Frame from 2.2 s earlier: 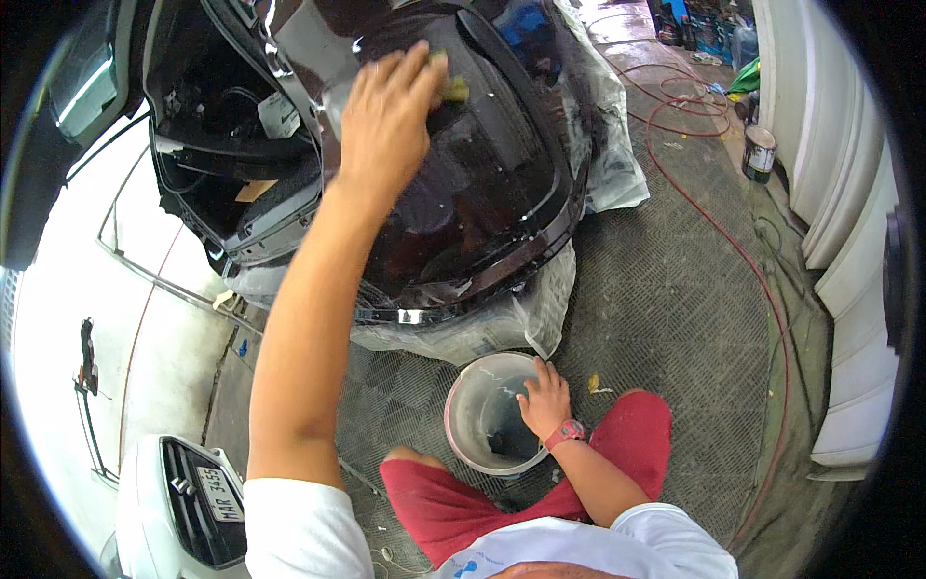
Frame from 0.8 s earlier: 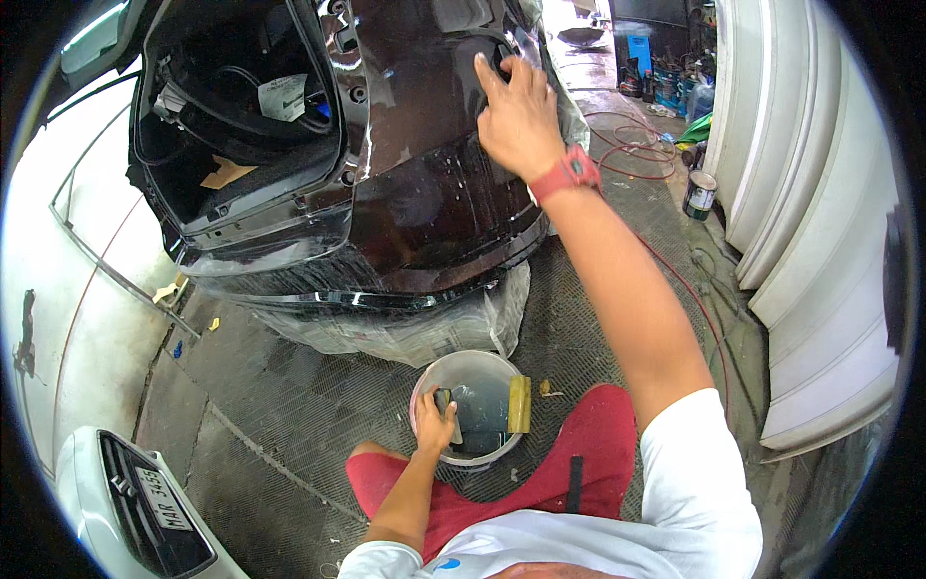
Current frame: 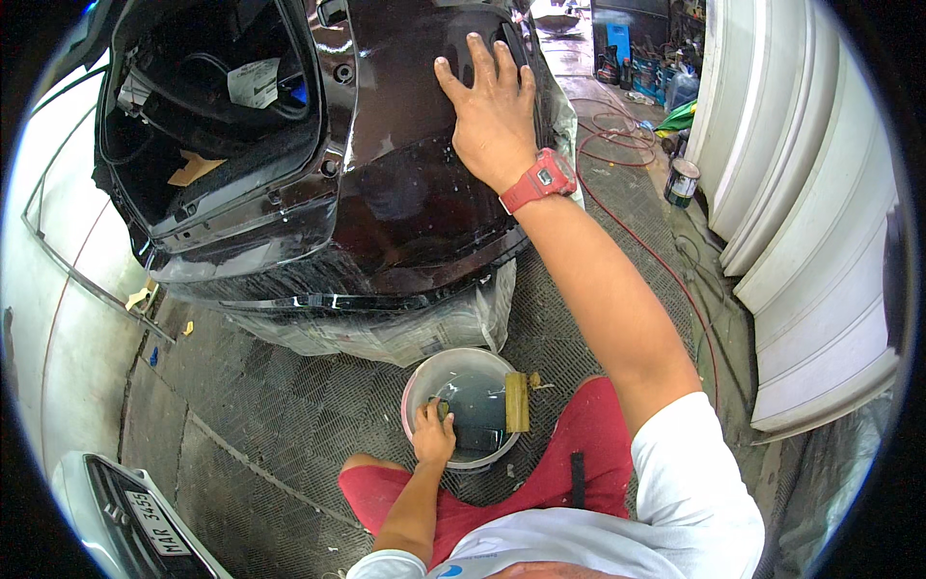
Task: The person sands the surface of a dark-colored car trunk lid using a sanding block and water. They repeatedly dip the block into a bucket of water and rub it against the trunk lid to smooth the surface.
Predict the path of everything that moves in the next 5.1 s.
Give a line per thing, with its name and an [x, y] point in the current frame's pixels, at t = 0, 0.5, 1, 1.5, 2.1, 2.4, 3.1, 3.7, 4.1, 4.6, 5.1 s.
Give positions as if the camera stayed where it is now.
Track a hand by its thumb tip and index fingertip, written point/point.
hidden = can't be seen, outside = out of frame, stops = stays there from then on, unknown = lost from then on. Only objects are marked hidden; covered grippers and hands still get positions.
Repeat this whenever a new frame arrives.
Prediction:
sandpaper-wrapped yellow and black sanding block: [441, 414] [399, 333] [439, 76] [429, 74] [433, 63] [423, 103] [422, 103] [426, 84] [437, 100] [435, 95] [436, 68]
left hand: [451, 416]/[435, 399] [417, 335]/[382, 313] [440, 91]/[452, 56] [424, 88]/[454, 57] [435, 78]/[462, 44] [425, 115]/[451, 81] [420, 120]/[447, 86] [426, 97]/[453, 65] [435, 111]/[460, 76] [434, 111]/[460, 78] [443, 84]/[468, 53]
right hand: [466, 105]/[443, 61] [460, 96]/[446, 53] [468, 382]/[461, 370] [466, 401]/[470, 396] stops

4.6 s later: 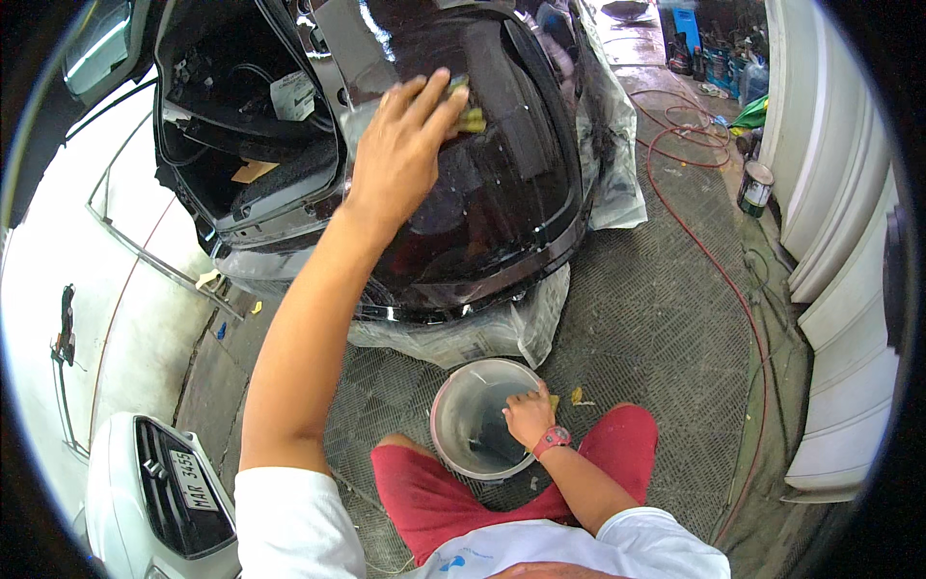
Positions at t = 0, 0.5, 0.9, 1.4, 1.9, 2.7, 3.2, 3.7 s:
sandpaper-wrapped yellow and black sanding block: [437, 110] [436, 81] [422, 150] [427, 98] [433, 83] [460, 308] [512, 385] [569, 374]
left hand: [439, 127]/[461, 89] [447, 96]/[468, 59] [421, 167]/[448, 132] [428, 115]/[454, 77] [435, 100]/[462, 65] [470, 328]/[463, 292] [476, 389]/[486, 374] [517, 432]/[512, 446]
right hand: [506, 411]/[512, 405] [503, 412]/[509, 407] [505, 409]/[512, 403] [501, 412]/[508, 406] [501, 413]/[507, 405] [488, 375]/[499, 358] [501, 392]/[521, 381] [563, 365]/[571, 365]

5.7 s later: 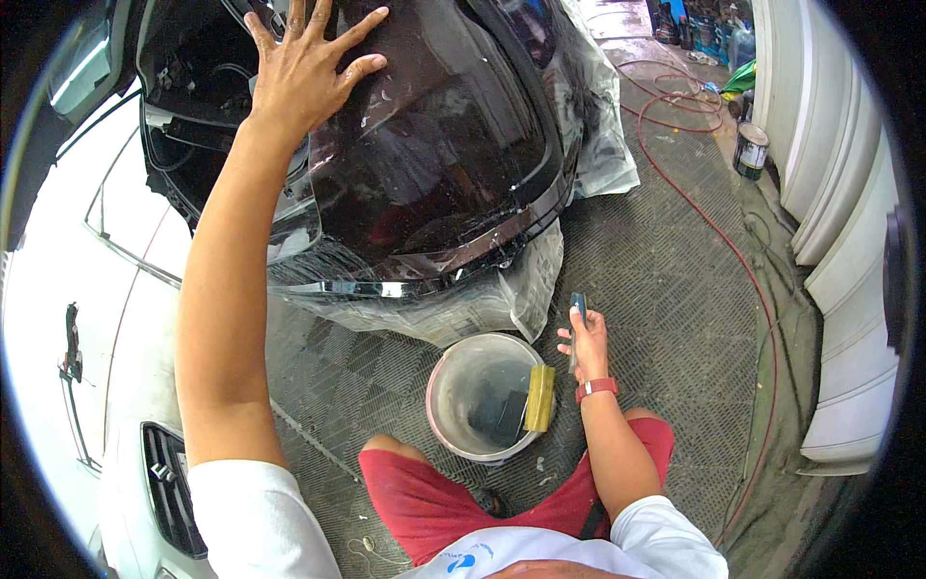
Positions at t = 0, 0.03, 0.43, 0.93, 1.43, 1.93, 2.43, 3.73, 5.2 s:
sandpaper-wrapped yellow and black sanding block: [579, 316] [578, 316] [578, 315] [573, 251] [444, 40] [443, 27] [432, 29] [436, 24] [431, 20]
left hand: [380, 62]/[392, 13] [380, 62]/[392, 12] [391, 82]/[401, 27] [407, 94]/[407, 36] [370, 43]/[339, 2] stops
right hand: [573, 307]/[577, 313] [573, 307]/[577, 313] [576, 305]/[576, 312] [559, 260]/[576, 248] [436, 59]/[439, 26] [430, 47]/[439, 16] [418, 48]/[432, 23] [427, 38]/[437, 16] [423, 37]/[433, 16]

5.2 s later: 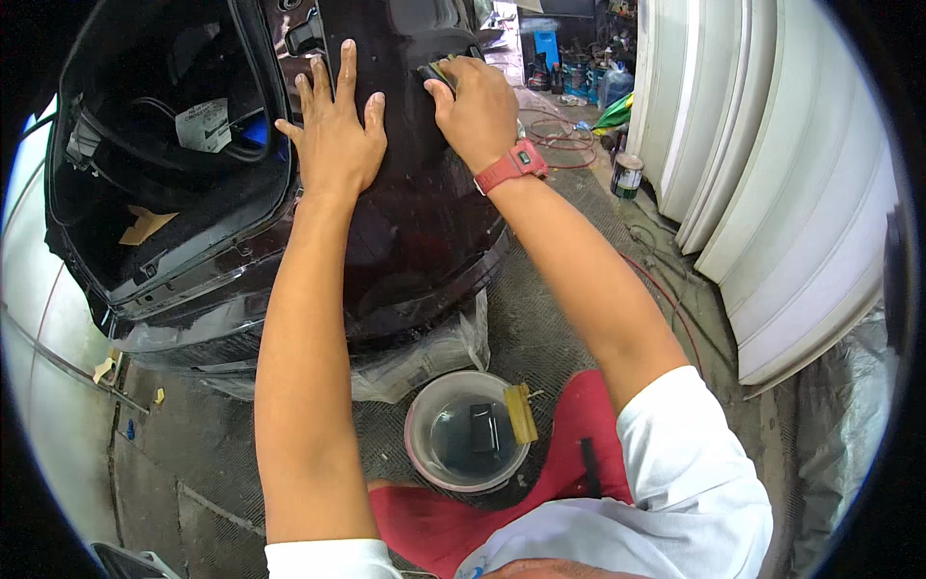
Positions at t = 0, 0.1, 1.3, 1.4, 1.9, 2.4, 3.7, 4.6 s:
sandpaper-wrapped yellow and black sanding block: [438, 78] [442, 76] [482, 321] [487, 269] [451, 112] [425, 131] [435, 111] [431, 102]
left hand: [375, 95]/[349, 43] [377, 93]/[350, 41] [398, 128]/[406, 84] [384, 119]/[387, 73] [374, 116]/[351, 71] [373, 120]/[350, 73] unknown
right hand: [428, 93]/[439, 75] [429, 90]/[442, 74] [478, 334]/[479, 319] [476, 282]/[485, 257] [442, 125]/[450, 96] [421, 153]/[423, 122] [429, 130]/[435, 104] [427, 124]/[432, 96]

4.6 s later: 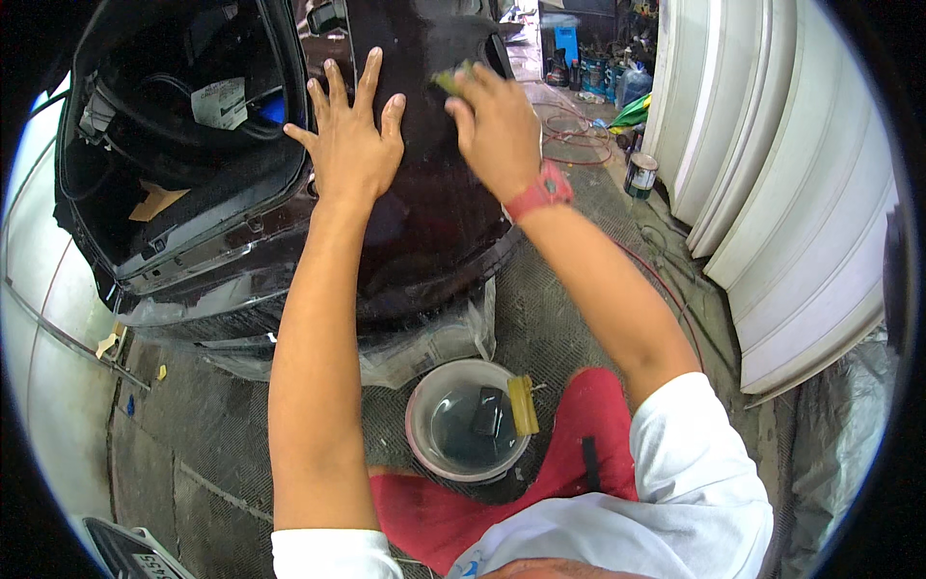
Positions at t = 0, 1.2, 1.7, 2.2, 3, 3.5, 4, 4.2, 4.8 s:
sandpaper-wrapped yellow and black sanding block: [456, 85] [468, 61] [521, 283] [528, 354] [523, 352] [519, 353] stops
right hand: [452, 107]/[458, 80] [459, 79]/[467, 53] [518, 296]/[521, 275] [525, 348]/[525, 341] [519, 346]/[519, 339] [514, 347]/[514, 339] stops

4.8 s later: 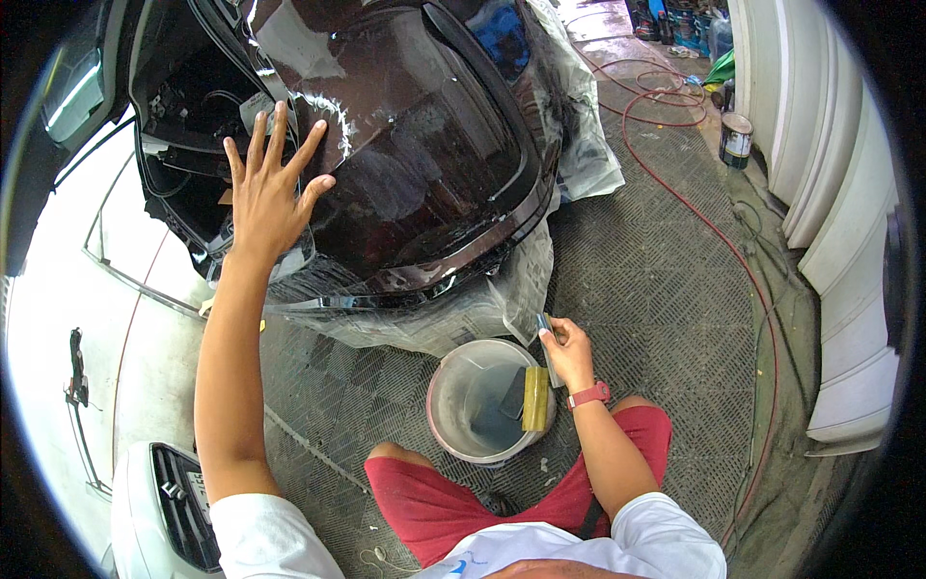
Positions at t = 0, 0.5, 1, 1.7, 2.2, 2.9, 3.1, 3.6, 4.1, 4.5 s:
sandpaper-wrapped yellow and black sanding block: [547, 339] [552, 336] [550, 336] [547, 328] [489, 384] [489, 392] [395, 274] [335, 159] [346, 86] [332, 95]
left hand: [330, 177]/[321, 123] [321, 173]/[316, 122] [334, 187]/[325, 135] [357, 210]/[336, 161] [478, 373]/[489, 378] [504, 392]/[499, 387] [411, 307]/[397, 264] [335, 185]/[335, 145] [346, 103]/[342, 64] [327, 119]/[340, 76]
right hand: [541, 332]/[547, 323] [545, 330]/[549, 322] [543, 330]/[546, 321] [547, 319]/[546, 313] [492, 380]/[484, 375] [554, 347]/[551, 342] [550, 337]/[548, 334] stops

